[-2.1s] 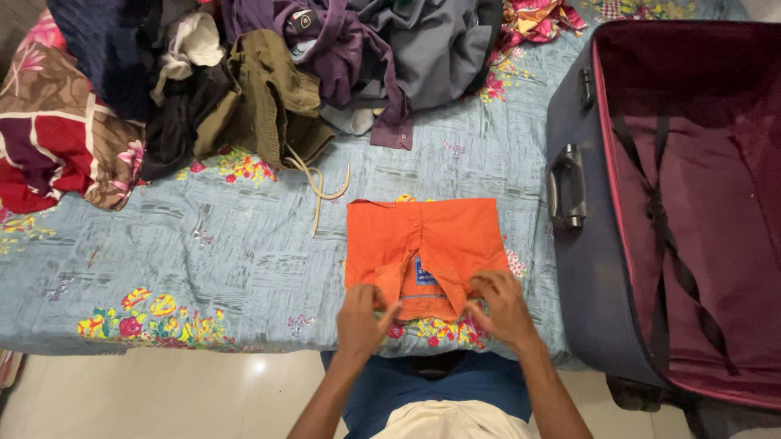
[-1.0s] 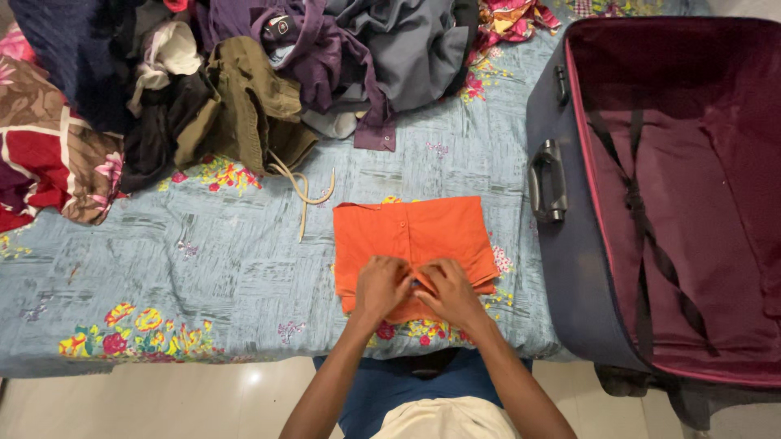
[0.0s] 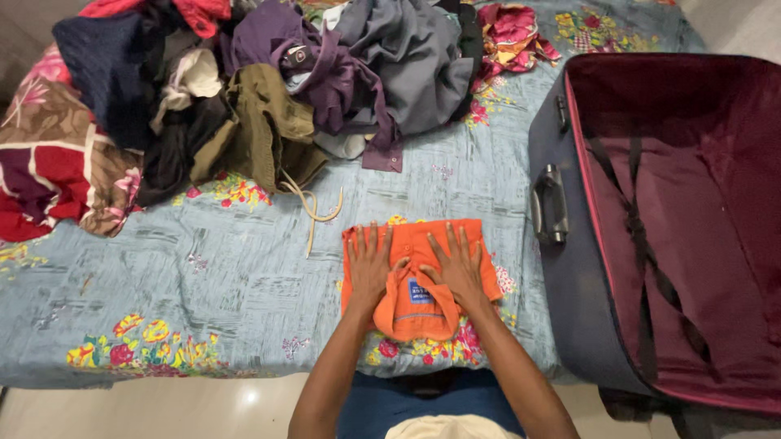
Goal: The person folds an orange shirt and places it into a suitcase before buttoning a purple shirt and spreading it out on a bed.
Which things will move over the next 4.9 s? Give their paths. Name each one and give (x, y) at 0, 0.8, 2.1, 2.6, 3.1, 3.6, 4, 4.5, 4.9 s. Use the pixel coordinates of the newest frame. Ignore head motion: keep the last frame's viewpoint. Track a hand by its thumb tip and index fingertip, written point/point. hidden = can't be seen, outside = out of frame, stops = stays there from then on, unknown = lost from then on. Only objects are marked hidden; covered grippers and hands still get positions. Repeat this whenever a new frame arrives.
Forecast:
orange collared shirt: (416, 273) (419, 276) (417, 276) (416, 276) (417, 265) (488, 276) (609, 284) (734, 195) (705, 156)
left hand: (408, 255)/(387, 220) (391, 275)/(374, 245) (359, 274)/(348, 267) (357, 274)/(348, 266) (349, 265)/(341, 249) (402, 257)/(391, 231) (507, 249)/(495, 221) (627, 158)/(615, 134) (624, 134)/(612, 110)
right hand: (420, 265)/(430, 230) (444, 276)/(457, 243) (479, 271)/(480, 263) (479, 269)/(480, 264) (494, 259)/(494, 236) (590, 275)/(604, 248) (730, 299)/(735, 264) outside outside

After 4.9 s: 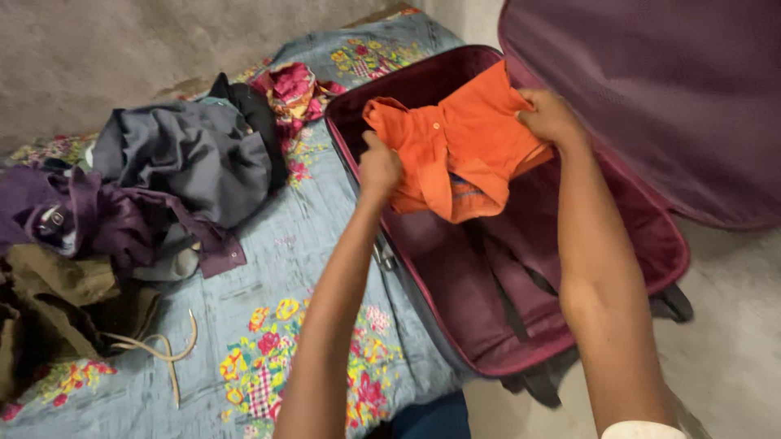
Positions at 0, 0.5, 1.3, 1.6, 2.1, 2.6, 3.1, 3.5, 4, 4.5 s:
orange collared shirt: (451, 146) (429, 155) (421, 161) (423, 160) (424, 161) (425, 153) stops
purple button-up shirt: (92, 222) (92, 222) (92, 222) (92, 222) (92, 222) (92, 222) (92, 222) (80, 218) (79, 248) (85, 309)
left hand: (390, 153)/(371, 138) (376, 150)/(360, 126) (400, 148)/(398, 143) (368, 172)/(365, 163) (297, 371)/(295, 365) (245, 377)/(242, 371) (247, 376)/(240, 372) (249, 379)/(240, 372) (248, 380)/(241, 375) (168, 340)/(170, 332)
right hand: (519, 116)/(514, 97) (469, 117)/(465, 98) (440, 177)/(450, 160) (426, 204)/(413, 168) (416, 207)/(407, 173) (293, 153)/(281, 136) (193, 243)/(191, 219) (170, 231)/(169, 220) (314, 261)/(305, 262) (341, 413)/(336, 420)

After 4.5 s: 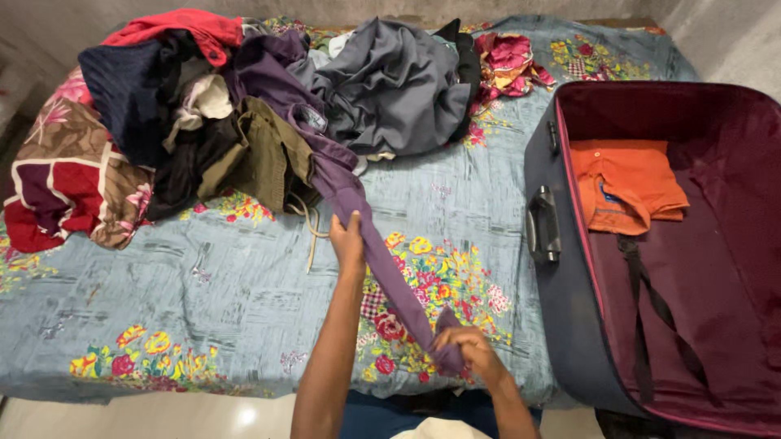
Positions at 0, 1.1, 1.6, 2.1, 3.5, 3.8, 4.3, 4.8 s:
purple button-up shirt: (323, 159) (396, 242) (398, 271) (421, 279) (421, 299) (410, 286) (409, 268) (413, 270)
left hand: (356, 214)/(354, 210) (381, 275)/(373, 263) (391, 284)/(392, 278) (444, 322)/(429, 273) (396, 263)/(392, 255) (310, 227)/(304, 220) (449, 304)/(436, 290) (420, 321)/(400, 314)
right hand: (462, 349)/(453, 353) (403, 319)/(398, 303) (456, 313)/(459, 307) (454, 300)/(467, 287) (449, 324)/(457, 308) (476, 275)/(483, 277) (464, 274)/(463, 259) (437, 248)/(453, 235)

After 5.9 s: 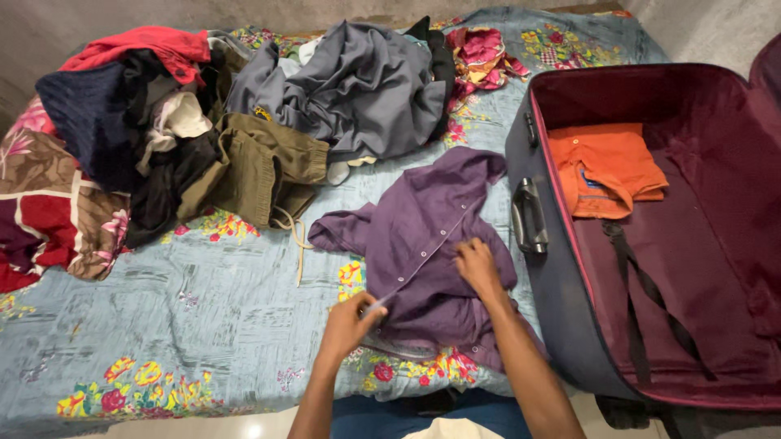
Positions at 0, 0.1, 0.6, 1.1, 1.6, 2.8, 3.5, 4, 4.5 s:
left hand: (384, 311)/(374, 308) (390, 314)/(381, 311) (395, 295)/(387, 296) (398, 290)/(398, 293) (403, 293)/(404, 297) (402, 290)/(400, 284) (395, 280)/(394, 268) (390, 279)/(390, 270) (420, 273)/(414, 261)
right hand: (456, 261)/(458, 246) (469, 252)/(467, 246) (417, 318)/(418, 310) (404, 299)/(408, 285) (415, 294)/(414, 287) (415, 288)/(418, 282) (407, 293)/(412, 276) (415, 285)/(417, 280) (415, 297)/(417, 286)

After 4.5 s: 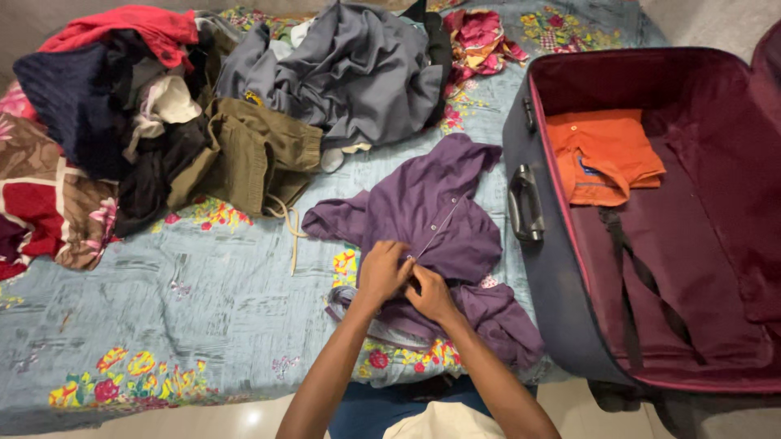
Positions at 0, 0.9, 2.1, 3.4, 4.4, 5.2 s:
left hand: (412, 261)/(407, 249) (397, 245)/(397, 245) (403, 251)/(402, 251) (418, 231)/(421, 223) (408, 233)/(408, 234) (414, 237)/(409, 236)
right hand: (407, 285)/(409, 274) (406, 251)/(413, 238) (410, 256)/(415, 251) (426, 254)/(427, 249) (419, 238)/(427, 232) (422, 244)/(426, 240)

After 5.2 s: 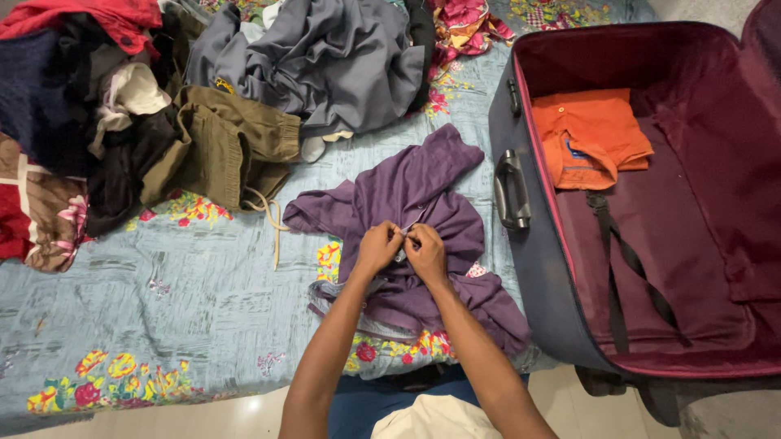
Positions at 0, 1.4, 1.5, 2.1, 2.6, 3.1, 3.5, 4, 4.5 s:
purple button-up shirt: (412, 240) (412, 252) stops
left hand: (400, 231)/(396, 230) (401, 232)/(398, 227) (398, 232)/(395, 228) (397, 232)/(395, 232) (396, 231)/(392, 232) (356, 195)/(357, 198) (382, 222)/(385, 207) (395, 219)/(392, 217) (400, 227)/(398, 224)
right hand: (408, 238)/(412, 234) (410, 234)/(413, 231) (409, 234)/(413, 227) (407, 239)/(408, 232) (407, 239)/(407, 232) (415, 235)/(411, 227) (405, 237)/(418, 218) (405, 239)/(416, 211) (403, 238)/(413, 220)

